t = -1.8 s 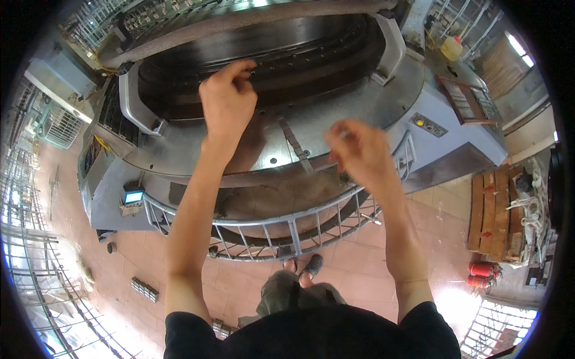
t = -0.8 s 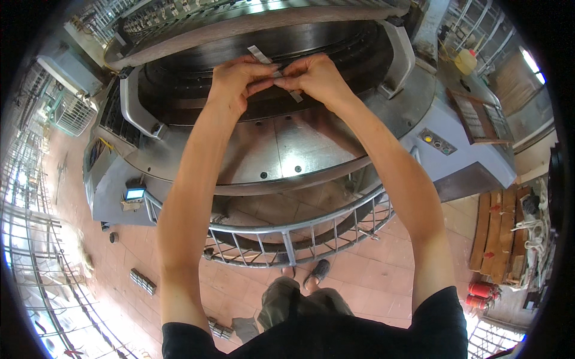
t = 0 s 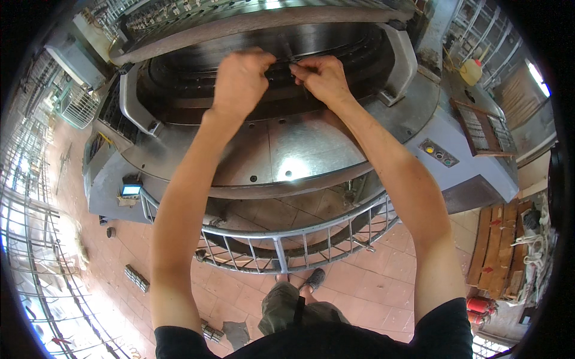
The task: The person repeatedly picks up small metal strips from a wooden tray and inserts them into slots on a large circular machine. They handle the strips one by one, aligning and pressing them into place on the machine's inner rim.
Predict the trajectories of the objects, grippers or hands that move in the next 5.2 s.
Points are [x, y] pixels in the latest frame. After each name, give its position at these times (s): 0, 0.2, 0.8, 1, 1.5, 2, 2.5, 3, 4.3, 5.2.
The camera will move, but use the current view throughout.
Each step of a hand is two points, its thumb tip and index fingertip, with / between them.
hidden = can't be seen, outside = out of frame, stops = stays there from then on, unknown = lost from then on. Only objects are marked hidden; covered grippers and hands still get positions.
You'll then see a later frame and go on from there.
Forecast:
left hand: [258, 70]/[267, 62] [263, 83]/[273, 73] [262, 83]/[272, 71] [262, 83]/[272, 72] [263, 83]/[271, 74] [263, 83]/[272, 76] [263, 84]/[272, 75] [265, 83]/[270, 78] [265, 83]/[273, 76] [257, 80]/[274, 69]
right hand: [291, 67]/[295, 73] [291, 67]/[295, 73] [291, 67]/[294, 72] [291, 66]/[294, 71] [291, 67]/[295, 73] [292, 67]/[294, 71] [293, 67]/[295, 71] [293, 66]/[296, 69] [295, 67]/[297, 69] [295, 84]/[299, 84]

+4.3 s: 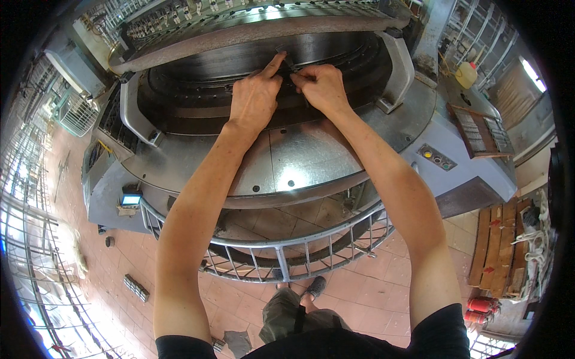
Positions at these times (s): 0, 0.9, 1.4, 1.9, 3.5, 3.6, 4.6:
narrow bundle of thin metal needle strips: [293, 70] [290, 84] [293, 86] [289, 67] [285, 81] [286, 80] [302, 69]
left hand: [265, 92]/[272, 85] [257, 90]/[274, 78] [260, 87]/[280, 66] [258, 81]/[273, 62] [276, 71]/[272, 66] [279, 71]/[275, 65] [284, 82]/[291, 68]
right hand: [294, 77]/[296, 78] [295, 93]/[298, 93] [295, 93]/[297, 96] [292, 76]/[293, 74] [283, 84]/[286, 86] [285, 84]/[288, 87] [301, 72]/[304, 79]

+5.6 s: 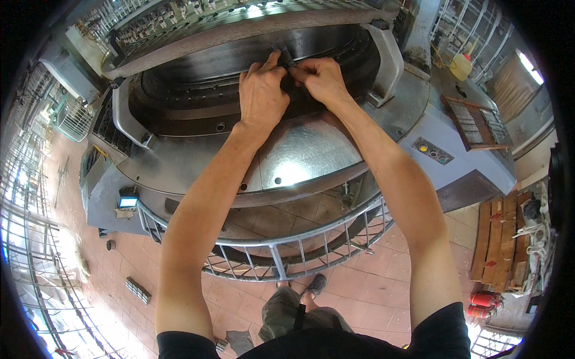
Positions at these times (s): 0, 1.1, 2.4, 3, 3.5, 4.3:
narrow bundle of thin metal needle strips: [290, 65] [291, 62] [291, 64] [292, 67] [285, 77] [288, 80]
left hand: [275, 87]/[281, 76] [272, 88]/[281, 76] [274, 93]/[283, 82] [268, 87]/[276, 80] [256, 92]/[264, 94] [251, 86]/[255, 90]
right hand: [291, 70]/[294, 76] [294, 71]/[295, 74] [294, 70]/[296, 72] [291, 73]/[292, 73] [280, 75]/[290, 95] [289, 88]/[295, 93]

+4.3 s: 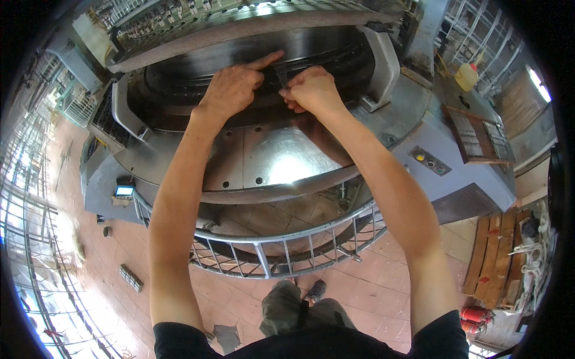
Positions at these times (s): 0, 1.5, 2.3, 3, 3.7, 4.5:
narrow bundle of thin metal needle strips: [283, 81] [280, 63] [277, 51] hidden hidden hidden
left hand: [245, 85]/[249, 89] [251, 71]/[274, 46] [255, 72]/[261, 72] [246, 73]/[252, 72] [245, 77]/[250, 76] [257, 79]/[244, 66]
right hand: [283, 89]/[290, 94] [283, 72]/[285, 71] [273, 49]/[295, 51] [274, 44]/[268, 42] [272, 44]/[263, 35] [289, 66]/[287, 61]

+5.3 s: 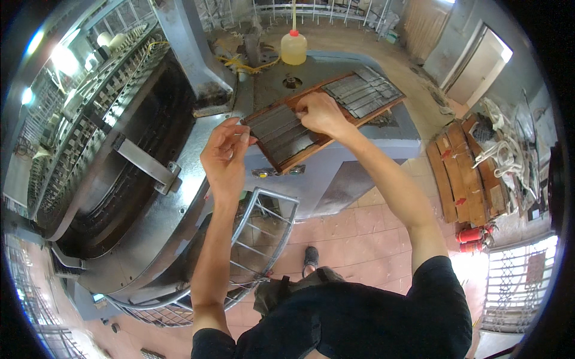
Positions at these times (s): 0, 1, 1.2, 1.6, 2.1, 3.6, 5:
wide bundle of thin metal needle strips: [286, 135] [284, 132] [285, 127] [297, 105] [311, 87] [174, 319] [171, 299]
left hand: [244, 136]/[240, 123] [263, 119]/[264, 113] [272, 112]/[271, 107] [299, 97]/[285, 85] [311, 99]/[301, 74] [176, 325]/[170, 312] [165, 299]/[168, 290]
right hand: [302, 114]/[301, 110] [306, 122]/[305, 115] [303, 122]/[305, 116] [303, 118]/[306, 109] [311, 94]/[308, 77] [153, 309]/[152, 305] [155, 287]/[158, 288]

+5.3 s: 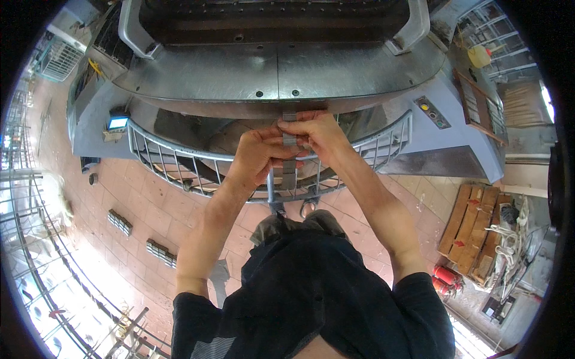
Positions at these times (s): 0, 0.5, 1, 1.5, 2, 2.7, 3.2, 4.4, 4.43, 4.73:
wide bundle of thin metal needle strips: [289, 151] [325, 179] [378, 224] [394, 234] [399, 230] [385, 187] [306, 77] [304, 83] stops
left hand: [291, 146]/[295, 133] [332, 190]/[338, 175] [394, 238]/[397, 228] [412, 249]/[416, 239] [415, 244]/[420, 232] [402, 206]/[407, 190] [312, 86]/[303, 62] outside stops
right hand: [283, 121]/[286, 126] [330, 158]/[327, 152] [403, 215]/[399, 206] [421, 226]/[417, 218] [442, 221]/[444, 215] [404, 226]/[403, 219] [327, 119]/[322, 115] [317, 12]/[320, 11] [316, 12]/[320, 12] [319, 6]/[319, 12]

